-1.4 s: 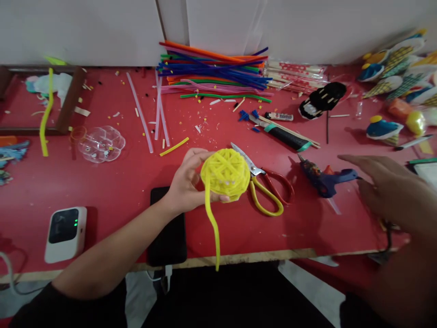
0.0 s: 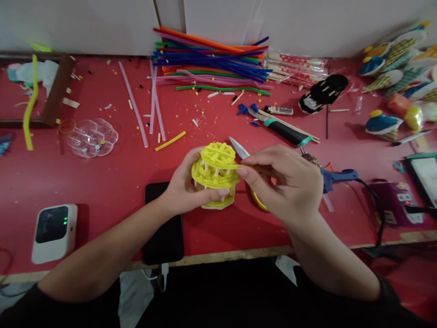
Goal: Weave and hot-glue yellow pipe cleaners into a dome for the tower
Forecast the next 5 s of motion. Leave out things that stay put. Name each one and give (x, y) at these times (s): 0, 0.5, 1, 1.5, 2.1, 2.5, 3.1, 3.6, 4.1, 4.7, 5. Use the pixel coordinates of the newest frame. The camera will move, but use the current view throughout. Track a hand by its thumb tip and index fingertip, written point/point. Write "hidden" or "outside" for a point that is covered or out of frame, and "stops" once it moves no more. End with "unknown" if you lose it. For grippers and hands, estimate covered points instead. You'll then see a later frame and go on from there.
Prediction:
yellow pipe cleaner and stick tower: (216, 174) (219, 178) (221, 183) (222, 185) (220, 184) (221, 186) (229, 184) (225, 180) (219, 173) (217, 170) (217, 167)
left hand: (230, 195)/(220, 158) (227, 209)/(222, 156) (221, 213)/(224, 162) (208, 194)/(221, 161) (191, 179)/(223, 169) (205, 173)/(228, 172) (202, 164)/(224, 163) (228, 217)/(231, 155) (225, 203)/(225, 157) (225, 197)/(219, 152) (229, 193)/(218, 147)
right hand: (238, 170)/(238, 173) (244, 170)/(245, 174) (249, 170)/(251, 173) (247, 175)/(250, 181) (257, 166)/(255, 166) (255, 163)/(252, 162) (249, 170)/(244, 159) (238, 178)/(232, 174) (241, 175)/(239, 176) (241, 177)/(240, 183) (241, 177)/(242, 182)

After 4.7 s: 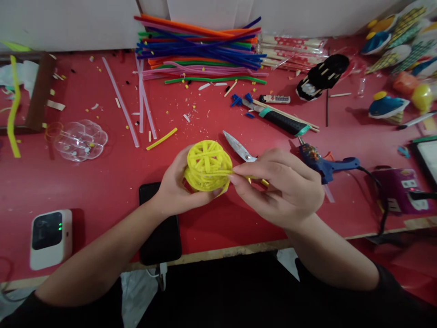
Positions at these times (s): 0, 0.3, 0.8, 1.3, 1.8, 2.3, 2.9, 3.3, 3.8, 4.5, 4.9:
yellow pipe cleaner and stick tower: (208, 169) (207, 166) (209, 169) (211, 172) (212, 187) (213, 189) (214, 190) (215, 175) stops
left hand: (218, 195)/(209, 149) (223, 190)/(208, 144) (220, 198)/(212, 149) (218, 200)/(217, 153) (223, 222)/(231, 166) (224, 213)/(226, 176) (226, 224)/(231, 167) (222, 205)/(222, 149) (187, 153)/(184, 151) (194, 121)/(201, 131) (231, 191)/(236, 149)
right hand: (232, 175)/(230, 181) (232, 175)/(232, 180) (229, 171)/(228, 173) (228, 175)/(221, 156) (235, 188)/(220, 177) (235, 187)/(227, 183) (234, 187)/(229, 185) (234, 180)/(231, 175) (233, 178)/(226, 173) (233, 177)/(222, 172) (235, 175)/(223, 172)

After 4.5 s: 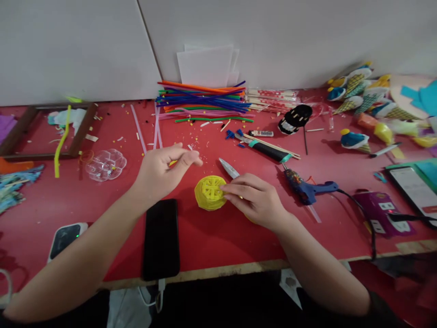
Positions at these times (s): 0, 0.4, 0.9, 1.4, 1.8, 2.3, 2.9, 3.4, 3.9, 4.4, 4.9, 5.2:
yellow pipe cleaner and stick tower: (211, 192) (212, 191) (213, 193) (210, 198) (209, 199) (210, 198) (213, 198) (211, 197) (209, 203) (210, 207) (213, 209) (214, 210)
left hand: (197, 154)/(202, 160) (224, 207)/(228, 174) (218, 199)/(225, 188) (218, 191)/(219, 187) (220, 194)/(219, 189) (221, 197)/(221, 188) (216, 189)/(228, 184) (215, 189)/(216, 182) (215, 198)/(215, 190) (222, 210)/(221, 205) (228, 214)/(222, 212) (229, 214)/(219, 210)
right hand: (227, 195)/(218, 192) (228, 194)/(219, 191) (227, 195)/(224, 191) (227, 191)/(225, 193) (227, 196)/(226, 199) (226, 200)/(225, 202) (227, 194)/(224, 196) (224, 187)/(225, 182) (219, 197)/(221, 192) (219, 202)/(221, 187) (224, 200)/(229, 177) (222, 200)/(226, 180)

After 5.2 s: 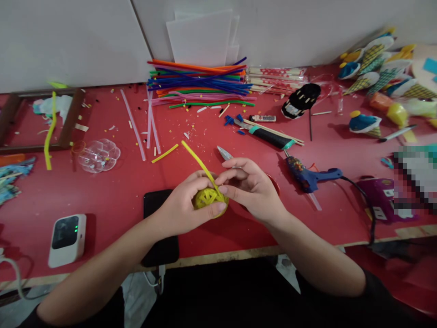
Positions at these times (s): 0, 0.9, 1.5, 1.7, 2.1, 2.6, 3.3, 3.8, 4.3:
yellow pipe cleaner and stick tower: (210, 200) (204, 199) (204, 196) (203, 193) (204, 193) (204, 193) (207, 193) (212, 189) (213, 187)
left hand: (225, 204)/(216, 200) (226, 191)/(220, 190) (205, 172)/(223, 178) (203, 168)/(219, 169) (165, 122)/(169, 162) (198, 167)/(185, 172) (196, 197)/(207, 194) (204, 193)/(215, 196) (205, 192)/(214, 196)
right hand: (218, 190)/(222, 169) (217, 204)/(219, 201) (223, 203)/(217, 202) (222, 201)/(214, 198) (223, 199)/(214, 197) (223, 197)/(214, 196) (228, 193)/(217, 195) (232, 180)/(222, 181) (232, 178)/(221, 180)

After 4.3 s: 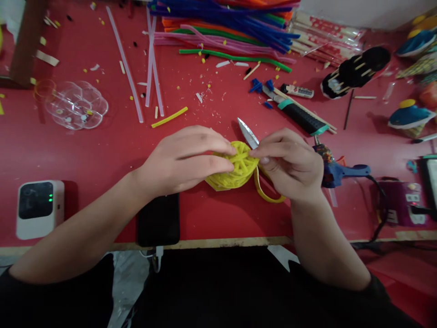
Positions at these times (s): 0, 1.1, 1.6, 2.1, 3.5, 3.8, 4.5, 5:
yellow pipe cleaner and stick tower: (232, 166) (224, 168) (224, 168) (224, 168) stops
left hand: (221, 171)/(234, 178) (192, 106)/(196, 119) (193, 213)/(182, 215) (180, 37)/(189, 34) (176, 86)/(176, 95) (197, 50)/(216, 47) (232, 88)/(224, 83) (236, 110)/(230, 113)
right hand: (257, 158)/(245, 159) (251, 165)/(241, 168) (252, 165)/(242, 168) (251, 165)/(240, 167) (249, 168)/(239, 168) (248, 168)/(237, 168) stops

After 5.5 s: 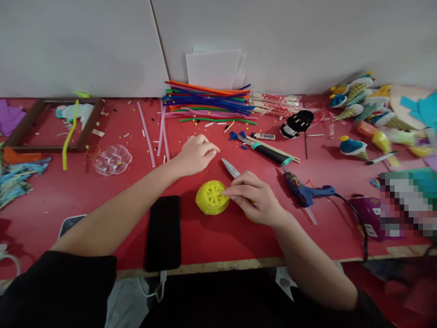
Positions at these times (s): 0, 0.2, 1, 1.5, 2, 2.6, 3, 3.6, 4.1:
left hand: (212, 152)/(216, 154) (211, 156)/(217, 155) (207, 148)/(217, 151) (212, 147)/(212, 154) (213, 132)/(197, 164) (211, 142)/(211, 139) (190, 112)/(201, 140) (220, 207)/(229, 191) (226, 195)/(223, 199)

